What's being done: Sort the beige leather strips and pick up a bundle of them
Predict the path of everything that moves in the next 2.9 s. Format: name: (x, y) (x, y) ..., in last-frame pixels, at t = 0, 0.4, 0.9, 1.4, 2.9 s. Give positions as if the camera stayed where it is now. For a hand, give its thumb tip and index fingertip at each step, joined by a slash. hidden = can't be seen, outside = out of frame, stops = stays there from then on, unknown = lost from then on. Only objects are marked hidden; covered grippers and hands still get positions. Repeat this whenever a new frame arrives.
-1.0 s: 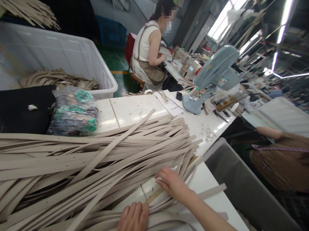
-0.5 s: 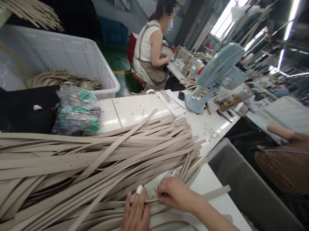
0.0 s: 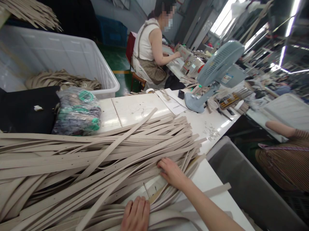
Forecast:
right hand: (162, 173)/(158, 170) (167, 192)/(165, 193) (157, 173)/(155, 167) (159, 172)/(157, 168) (159, 176)/(155, 172)

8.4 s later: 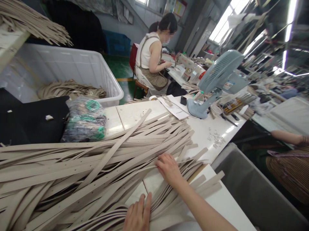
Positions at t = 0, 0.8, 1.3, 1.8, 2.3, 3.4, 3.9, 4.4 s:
right hand: (159, 166)/(156, 166) (154, 173)/(153, 172) (159, 170)/(155, 165) (163, 187)/(165, 189) (160, 172)/(159, 171) (157, 181)/(157, 178) (201, 167)/(199, 168) (156, 165)/(155, 167)

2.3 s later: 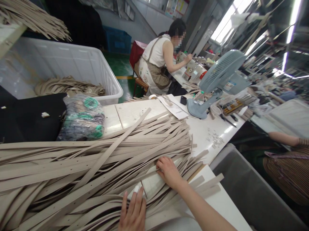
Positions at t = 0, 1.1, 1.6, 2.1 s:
left hand: (149, 216)/(145, 200) (137, 211)/(144, 189) (146, 215)/(144, 198) (142, 213)/(146, 199)
right hand: (158, 172)/(158, 172) (155, 182)/(156, 179) (200, 167)/(198, 168) (155, 166)/(154, 168)

